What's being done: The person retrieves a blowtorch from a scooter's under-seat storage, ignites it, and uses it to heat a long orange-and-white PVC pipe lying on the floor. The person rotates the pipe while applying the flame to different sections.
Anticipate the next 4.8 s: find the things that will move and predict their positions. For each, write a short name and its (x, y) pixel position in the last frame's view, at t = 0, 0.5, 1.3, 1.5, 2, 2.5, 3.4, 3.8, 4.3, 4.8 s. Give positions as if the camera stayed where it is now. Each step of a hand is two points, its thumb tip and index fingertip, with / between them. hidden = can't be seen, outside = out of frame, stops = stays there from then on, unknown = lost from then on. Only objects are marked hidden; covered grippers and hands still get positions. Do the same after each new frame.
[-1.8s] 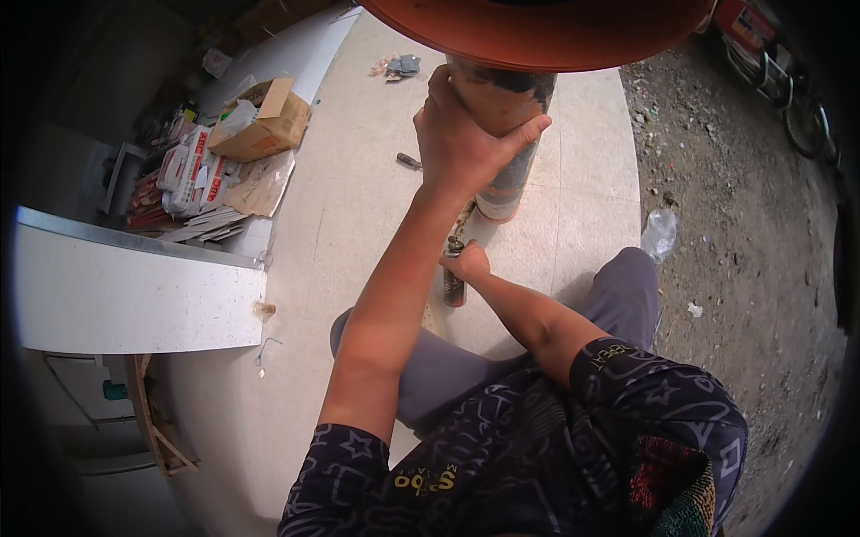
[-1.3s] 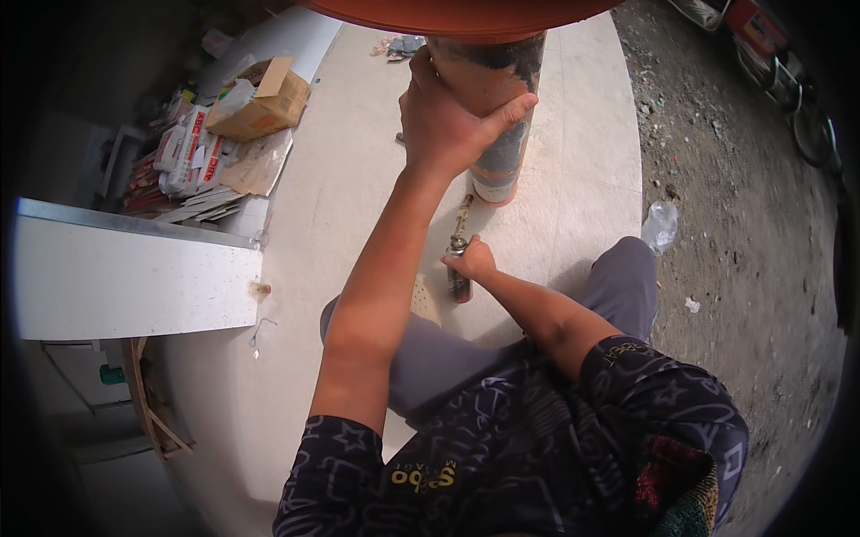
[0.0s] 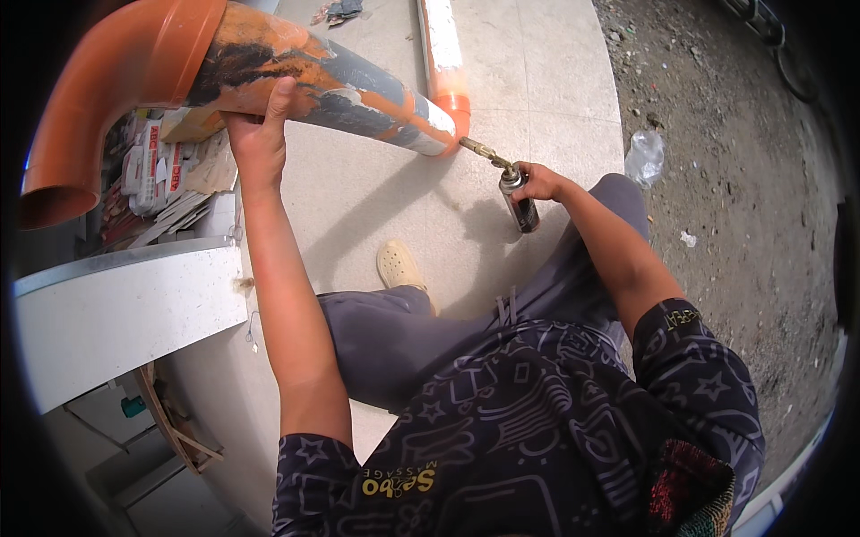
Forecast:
orange-and-white PVC pipe with elbows: (352, 91) (352, 98) (343, 102) (336, 110) (331, 122) (319, 104) (301, 86) (220, 66) (170, 34) hidden
gas canister blowtorch: (515, 188) (517, 164) (504, 149) (515, 162) (524, 179) (529, 182) (528, 121) (540, 89) hidden outside
left hand: (294, 82)/(243, 69) (274, 88)/(235, 79) (297, 72)/(242, 79) (296, 73)/(247, 79) (308, 59)/(242, 82) (222, 81)/(186, 99) (151, 208)/(162, 144) (122, 227)/(152, 185) (132, 155)/(128, 111) unknown
right hand: (512, 201)/(507, 178) (515, 171)/(513, 152) (502, 157)/(500, 140) (510, 165)/(509, 148) (521, 187)/(516, 167) (527, 195)/(529, 171) (515, 130)/(541, 112) (519, 95)/(549, 83) unknown

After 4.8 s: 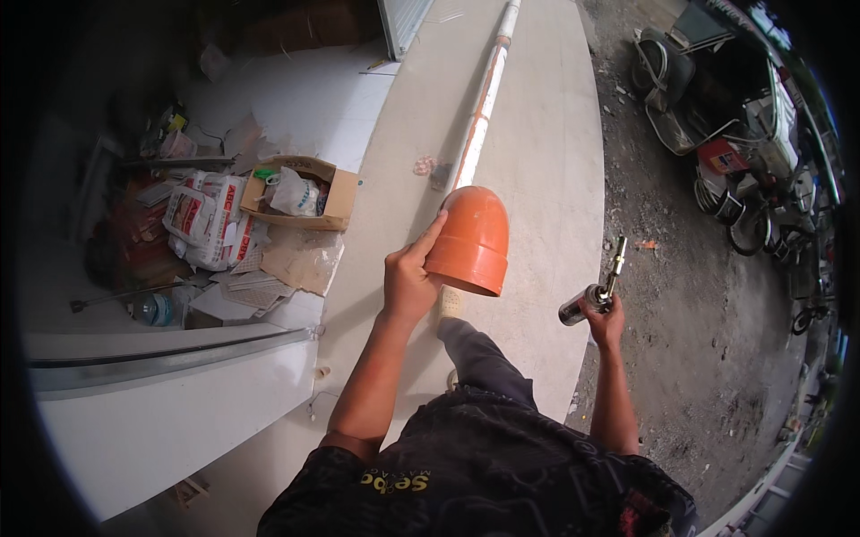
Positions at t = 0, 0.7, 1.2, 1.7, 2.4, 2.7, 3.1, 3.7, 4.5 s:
orange-and-white PVC pipe with elbows: (472, 204) (364, 47) (311, 31) (280, 28) (278, 24) (269, 30) (249, 35) (255, 34) (247, 41)
gas canister blowtorch: (595, 298) (491, 124) (417, 37) (375, 24) (325, 11) (304, 11) (274, 21) (274, 39) (236, 88)
left hand: (443, 256)/(440, 214) (316, 50)/(324, 24) (265, 51)/(275, 33) (237, 48)/(248, 33) (234, 45)/(246, 30) (229, 50)/(241, 37) (216, 49)/(229, 34) (229, 37)/(241, 25) (232, 31)/(243, 22)
right hand: (582, 302)/(602, 292) (482, 131)/(502, 119) (407, 41)/(424, 35) (367, 27)/(381, 21) (317, 15)/(330, 9) (296, 16)/(310, 7) (267, 26)/(279, 17) (265, 44)/(279, 37) (234, 83)/(239, 91)

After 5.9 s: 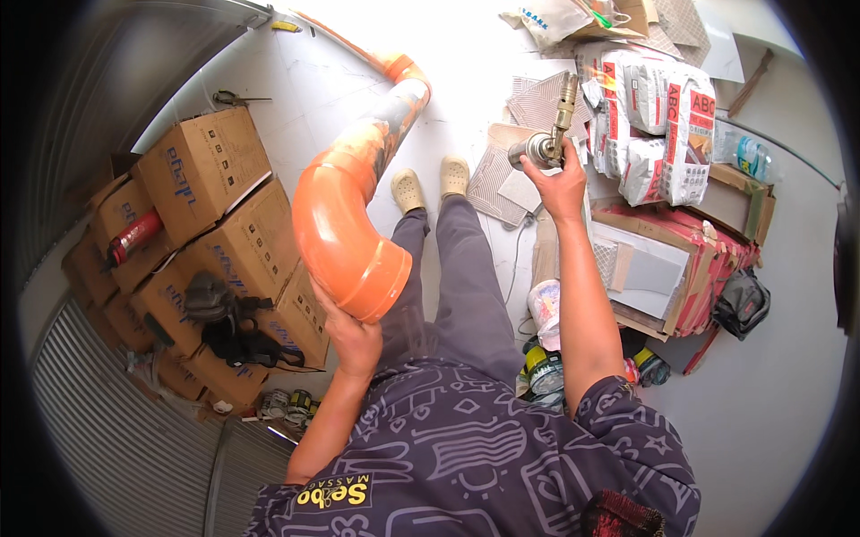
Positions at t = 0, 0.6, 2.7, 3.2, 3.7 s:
orange-and-white PVC pipe with elbows: (387, 126) (386, 125) hidden (530, 150) (490, 155)
gas canister blowtorch: (543, 146) (484, 144) (402, 122) (432, 125) (461, 116)
left hand: (367, 293)/(309, 270) (332, 314)/(307, 301) unknown
right hand: (525, 160)/(558, 137) (477, 159)/(491, 135) (393, 124)/(408, 117) (428, 137)/(435, 125) (465, 126)/(466, 115)

